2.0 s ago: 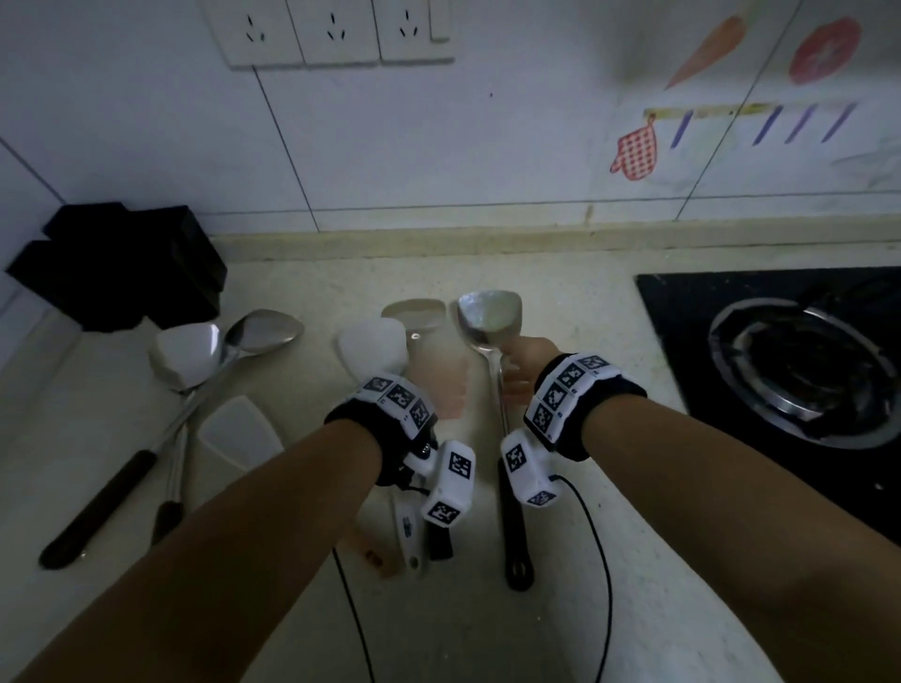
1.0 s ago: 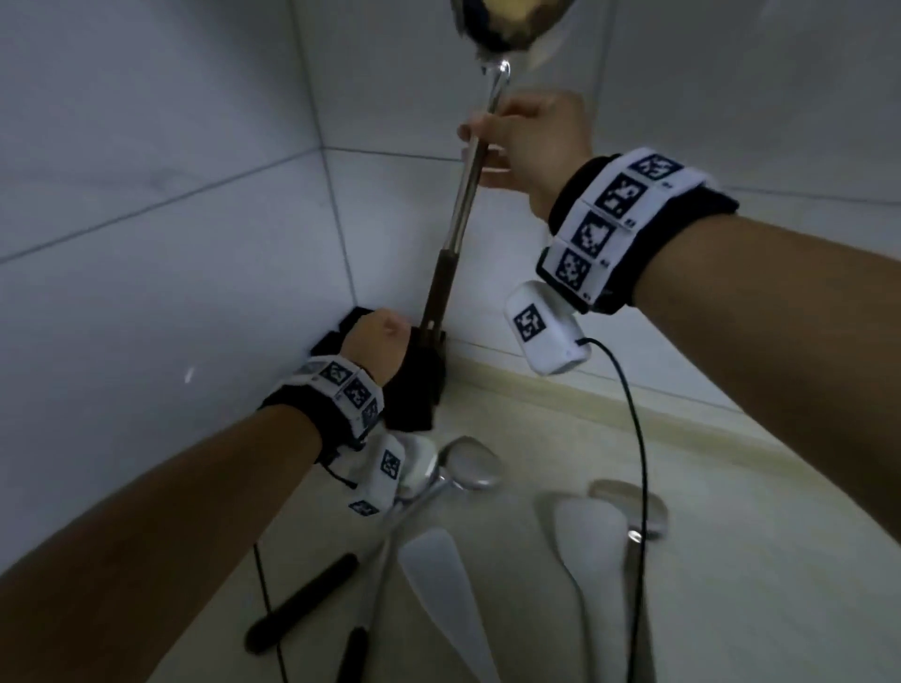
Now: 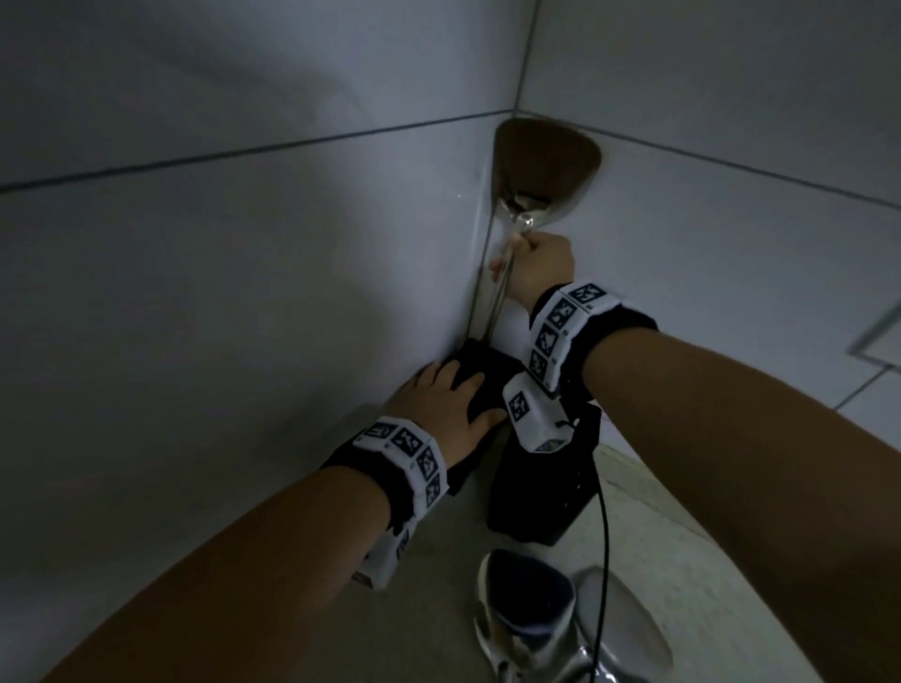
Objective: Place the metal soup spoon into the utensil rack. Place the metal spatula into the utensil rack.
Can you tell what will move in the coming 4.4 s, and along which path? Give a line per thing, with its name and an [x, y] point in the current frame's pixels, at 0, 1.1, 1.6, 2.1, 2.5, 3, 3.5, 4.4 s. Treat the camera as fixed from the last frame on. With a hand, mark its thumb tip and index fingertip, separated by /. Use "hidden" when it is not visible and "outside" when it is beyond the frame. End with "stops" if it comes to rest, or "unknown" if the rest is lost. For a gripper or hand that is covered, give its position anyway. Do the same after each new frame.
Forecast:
wide steel spatula with black handle: outside outside outside outside outside outside [679, 233] [588, 339]
left hand: [498, 409]/[480, 368] [571, 589]/[581, 568] outside outside outside [824, 582]/[818, 595] [542, 453]/[512, 396] [576, 446]/[561, 428]
right hand: [519, 240]/[505, 254] [644, 398]/[642, 438] outside outside outside outside [698, 157]/[708, 159] [609, 306]/[591, 310]

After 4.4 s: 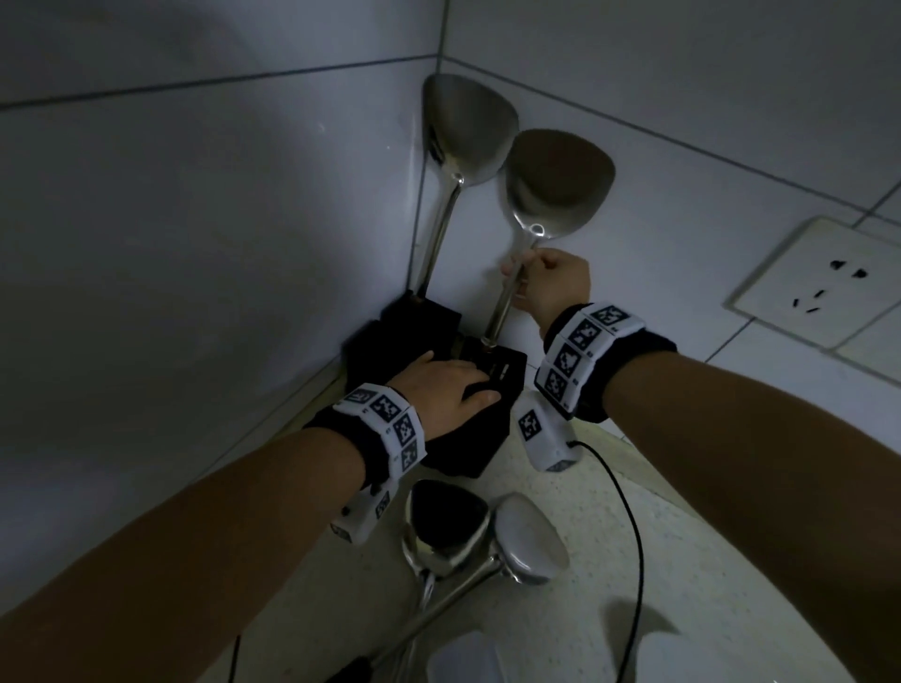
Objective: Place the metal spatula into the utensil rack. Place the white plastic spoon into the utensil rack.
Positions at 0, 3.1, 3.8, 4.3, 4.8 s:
all-white plastic spoon: [683, 662] outside [796, 527] [642, 233] [557, 283]
left hand: [495, 391]/[488, 376] outside [638, 608]/[638, 646] [499, 413]/[483, 380] [502, 387]/[476, 353]
right hand: [532, 261]/[512, 265] outside [818, 520]/[835, 510] [652, 222]/[644, 241] [559, 274]/[559, 293]

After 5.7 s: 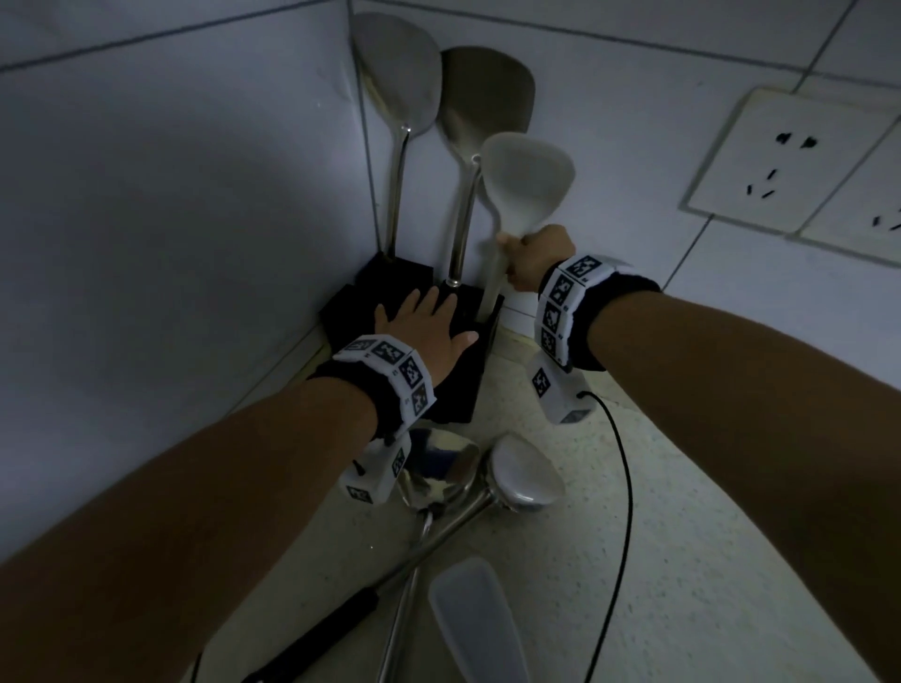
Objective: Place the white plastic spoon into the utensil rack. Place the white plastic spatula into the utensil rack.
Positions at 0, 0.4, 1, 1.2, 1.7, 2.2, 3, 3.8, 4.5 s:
white spatula with wooden handle: [483, 634] [483, 634] [483, 634] [496, 682] [509, 426] [407, 112] [355, 261] [349, 258] [344, 261]
left hand: [471, 328]/[450, 292] [487, 359]/[491, 333] outside/[472, 676] outside [456, 499]/[470, 513] [362, 349]/[357, 311] [362, 372]/[367, 310] [351, 369]/[366, 310] [353, 369]/[363, 307]
right hand: [501, 235]/[521, 259] [527, 272]/[537, 291] [552, 605]/[564, 656] [516, 680]/outside [540, 433]/[528, 431] [391, 112]/[384, 110] [334, 243]/[323, 237] [341, 244]/[325, 243] [337, 246]/[335, 257]

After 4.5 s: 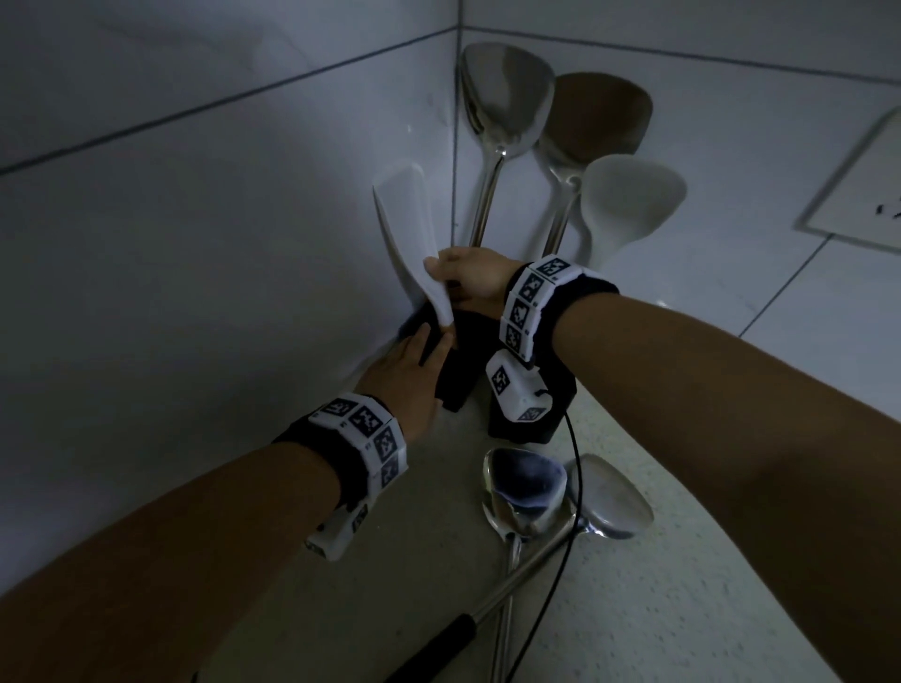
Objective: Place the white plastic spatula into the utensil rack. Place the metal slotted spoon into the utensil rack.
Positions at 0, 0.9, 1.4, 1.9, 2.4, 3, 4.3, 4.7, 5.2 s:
long steel turner with brown handle: [510, 584] [516, 585] [643, 545] [729, 176] [492, 157] [457, 228] [439, 243] stops
left hand: [437, 390]/[446, 328] [512, 591]/[504, 620] [620, 564]/[640, 599] [511, 432]/[490, 416] [453, 377]/[441, 330] [445, 384]/[445, 326] [453, 357]/[454, 297] [441, 334]/[426, 277] [440, 343]/[425, 286]
right hand: [426, 268]/[426, 278] [632, 496]/[641, 528] [677, 510]/[653, 529] [747, 118]/[742, 106] [487, 117]/[489, 115] [456, 214]/[448, 214] [430, 242]/[432, 248] stops

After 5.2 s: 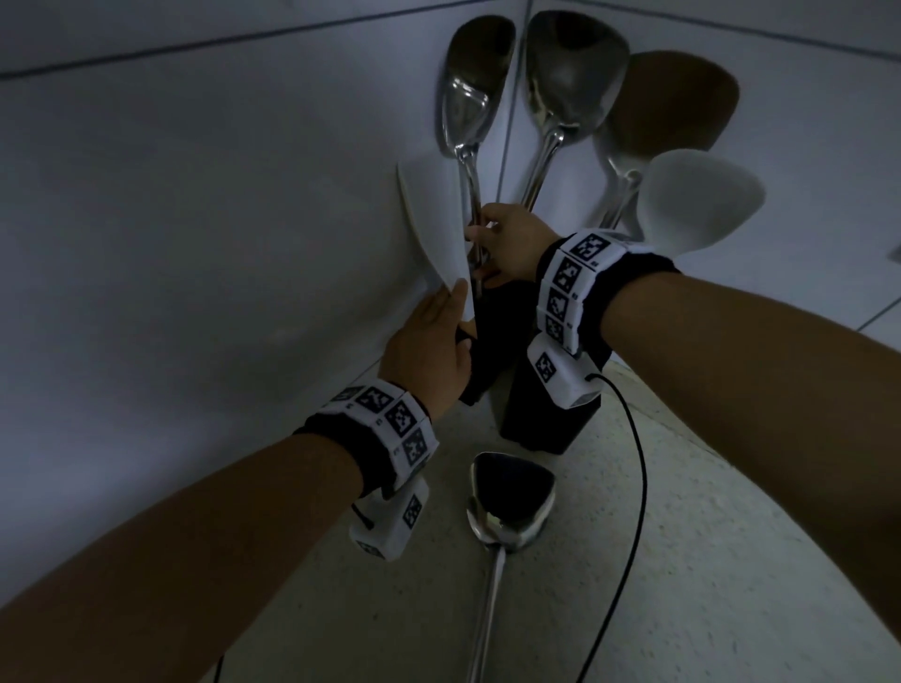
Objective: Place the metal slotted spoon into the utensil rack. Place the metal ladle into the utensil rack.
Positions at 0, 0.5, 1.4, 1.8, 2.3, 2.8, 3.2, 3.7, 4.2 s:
shiny steel ladle with black handle: [487, 613] [487, 613] [487, 613] [480, 646] [640, 483] [683, 128] [606, 255] [602, 271] [602, 268]
left hand: [465, 333]/[458, 271] [464, 334]/[460, 271] [504, 566]/[490, 561] outside [572, 535]/[600, 571] [537, 416]/[543, 359] [522, 375]/[526, 383] [514, 363]/[514, 371] [533, 367]/[531, 374]
right hand: [469, 226]/[470, 231] [469, 228]/[471, 237] [575, 423]/[562, 423] [563, 628]/[550, 640] [641, 522]/[680, 556] [679, 133]/[700, 129] [608, 245]/[607, 261] [606, 251]/[598, 276] [598, 266]/[592, 298]

